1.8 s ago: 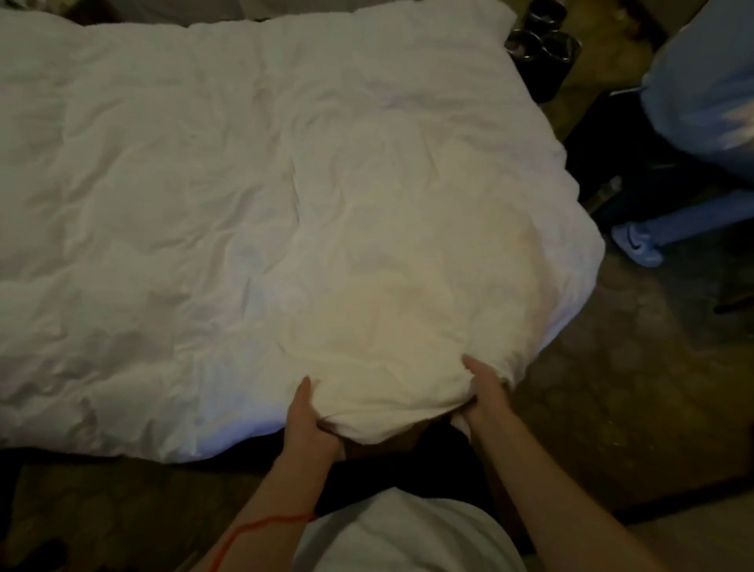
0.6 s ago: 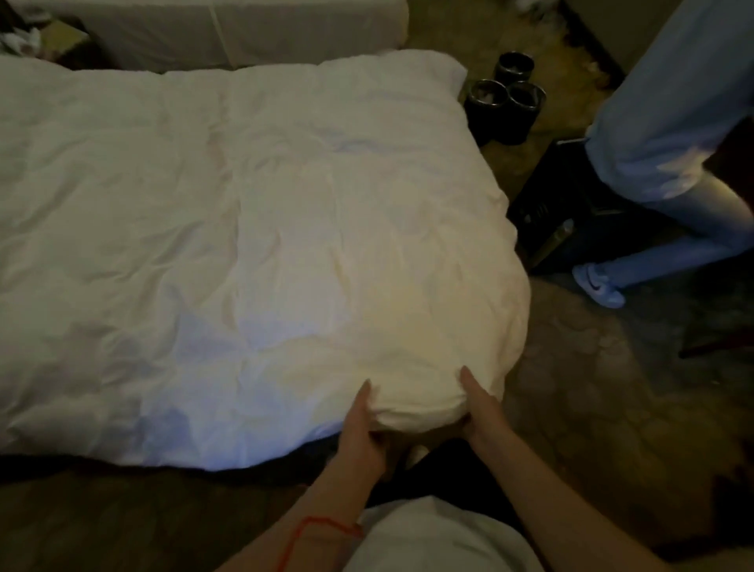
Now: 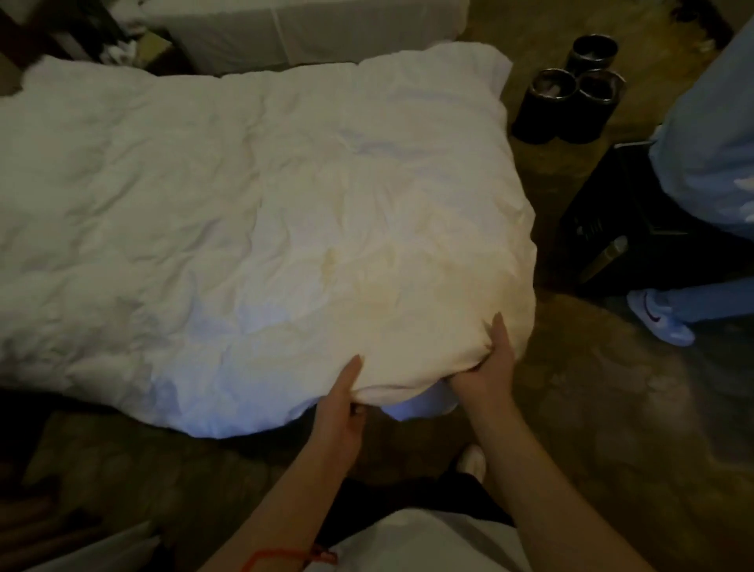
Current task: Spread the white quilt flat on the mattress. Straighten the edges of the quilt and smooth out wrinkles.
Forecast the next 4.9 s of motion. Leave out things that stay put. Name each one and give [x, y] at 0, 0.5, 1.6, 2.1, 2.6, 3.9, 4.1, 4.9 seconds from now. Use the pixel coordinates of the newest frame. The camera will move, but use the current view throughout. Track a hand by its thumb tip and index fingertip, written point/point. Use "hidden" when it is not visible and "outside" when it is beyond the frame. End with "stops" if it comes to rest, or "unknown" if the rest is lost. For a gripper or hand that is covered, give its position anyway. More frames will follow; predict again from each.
white quilt: [253, 230] [276, 229] [386, 230] [382, 225] [391, 208] [373, 163] [389, 163] [383, 153]
left hand: [357, 360]/[361, 361] [481, 354]/[484, 371] [566, 378]/[554, 386] [561, 372]/[534, 378] [548, 368]/[542, 370] [400, 188]/[397, 193] [418, 208]/[404, 194] [419, 170]/[413, 181]
right hand: [490, 319]/[470, 309] [513, 410]/[494, 389] [665, 374]/[637, 376] [670, 343]/[655, 304] [611, 353]/[601, 329] [484, 175]/[504, 185] [511, 174]/[510, 186] [457, 182]/[460, 180]

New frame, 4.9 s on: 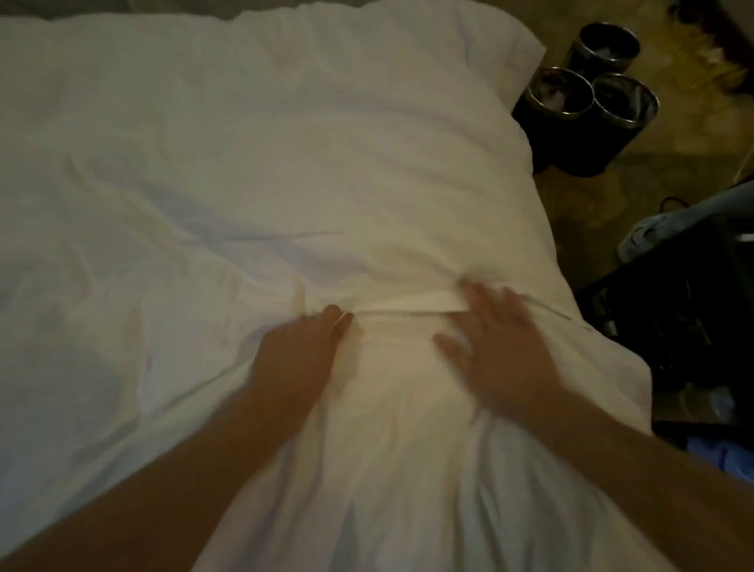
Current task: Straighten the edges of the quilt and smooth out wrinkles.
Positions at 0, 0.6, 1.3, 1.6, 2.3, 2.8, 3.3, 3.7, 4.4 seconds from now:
white quilt: [247, 259] [273, 260] [251, 347] [165, 397] outside outside outside outside outside
left hand: [347, 313]/[332, 328] [342, 295]/[327, 337] [343, 451]/[342, 386] [219, 514]/[233, 442] [0, 472]/outside [49, 338]/[43, 370] outside outside outside
right hand: [445, 337]/[447, 313] [525, 329]/[539, 303] [600, 525]/[628, 490] outside/[301, 514] [150, 379]/[182, 327] [219, 336]/[259, 345] [17, 390]/[80, 342] [57, 352]/[128, 333] outside

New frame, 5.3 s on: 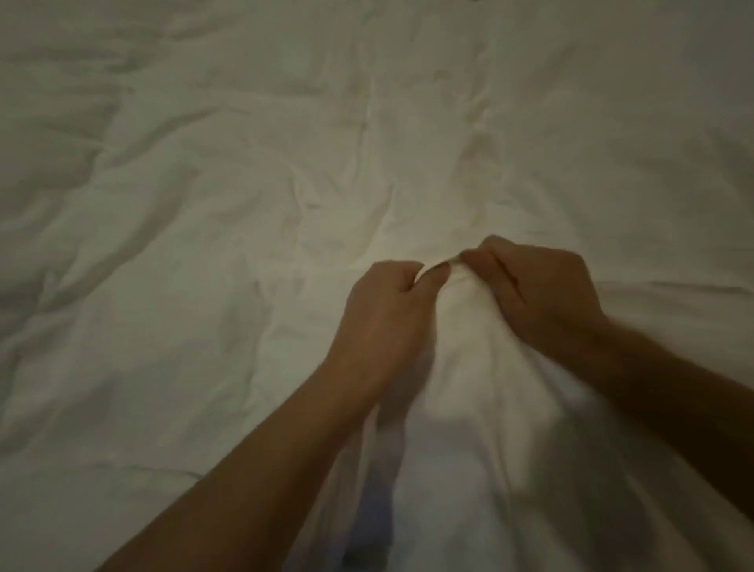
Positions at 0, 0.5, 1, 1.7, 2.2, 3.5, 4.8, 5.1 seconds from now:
white quilt: [377, 242] [356, 272] [323, 260] [285, 278] [294, 246] [179, 261] [140, 247] [105, 233]
left hand: [441, 263]/[432, 305] [313, 366]/[320, 346] [322, 349]/[318, 303] [251, 341]/[260, 344] [245, 397]/[246, 336] [150, 431]/[139, 376] [90, 287]/[88, 275] outside/[24, 348]
right hand: [472, 251]/[487, 278] [453, 300]/[455, 303] [368, 293]/[374, 264] [327, 312]/[345, 318] [354, 280]/[365, 297] [220, 294]/[253, 290] [149, 276]/[181, 282] [156, 280]/[185, 277]

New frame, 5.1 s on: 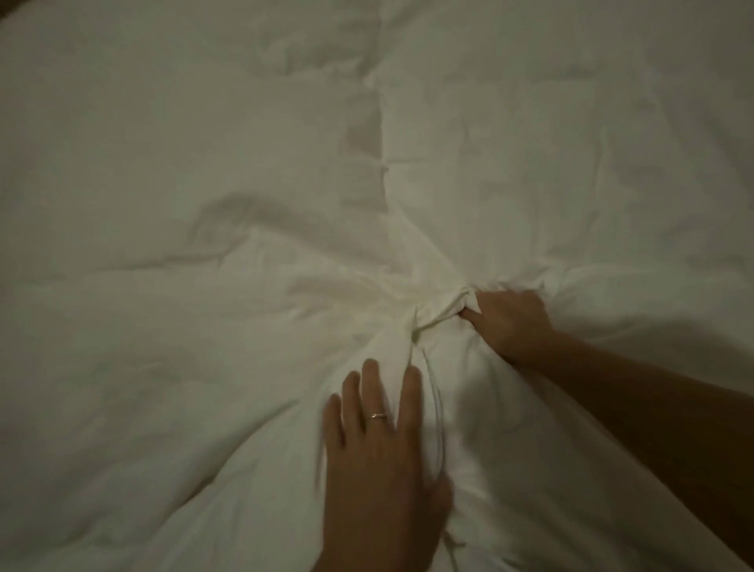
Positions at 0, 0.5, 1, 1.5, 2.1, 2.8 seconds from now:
white quilt: [424, 259] [384, 256] [332, 243] [266, 228] [149, 218] [134, 218]
left hand: [447, 519]/[406, 399] [321, 331]/[332, 294] [184, 302]/[191, 273] [200, 382]/[136, 289] [75, 315]/[24, 255] [48, 419]/[6, 287]
right hand: [458, 305]/[468, 296] [428, 295]/[433, 267] [317, 291]/[327, 288] [203, 273]/[223, 271] [93, 313]/[96, 279] [128, 261]/[161, 262]

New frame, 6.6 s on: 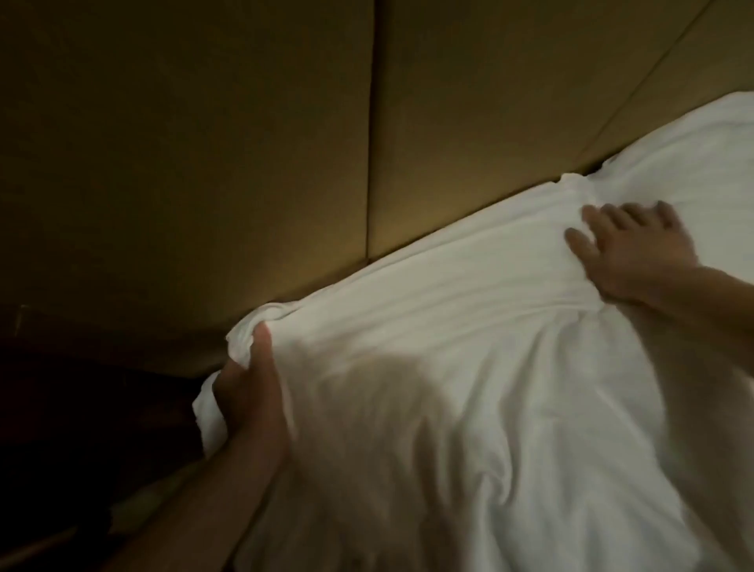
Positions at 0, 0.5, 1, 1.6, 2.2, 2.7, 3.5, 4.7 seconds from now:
white quilt: [530, 389] [566, 426] [623, 497] [583, 483] outside outside outside [512, 360]
left hand: [258, 330]/[263, 343] [356, 420]/[340, 435] [408, 507]/[399, 524] [407, 485]/[392, 472] outside outside outside [387, 350]/[347, 309]

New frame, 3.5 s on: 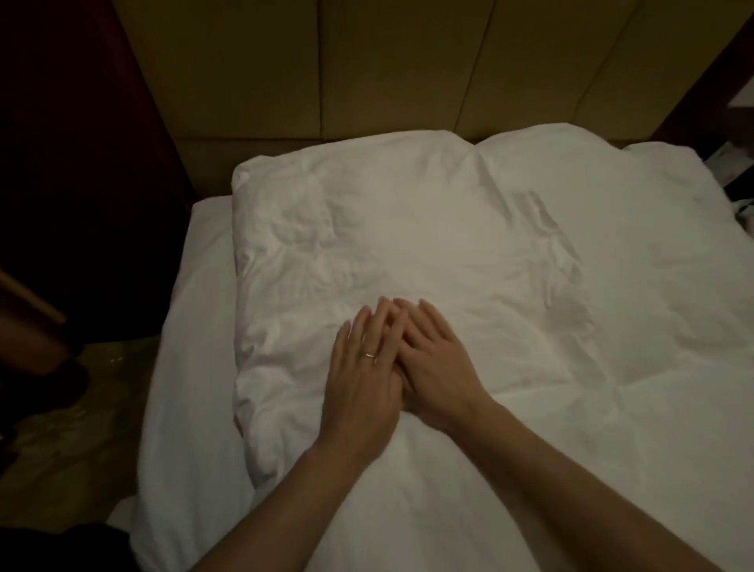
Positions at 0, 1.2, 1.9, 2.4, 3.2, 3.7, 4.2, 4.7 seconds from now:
white quilt: [507, 354] [392, 229] [419, 292] [469, 371] [465, 385] [421, 385] [478, 466] [563, 567]
left hand: [396, 362]/[395, 315] [313, 189]/[301, 173] [286, 260]/[269, 247] [285, 357]/[263, 332] [306, 383]/[286, 423] [313, 384]/[293, 424] [299, 492]/[264, 481] outside
right hand: [384, 362]/[377, 324] [401, 163]/[412, 150] [448, 201]/[461, 193] [503, 291]/[516, 272] [508, 344]/[539, 378] [510, 344]/[527, 381] [532, 432]/[550, 432] [622, 567]/outside

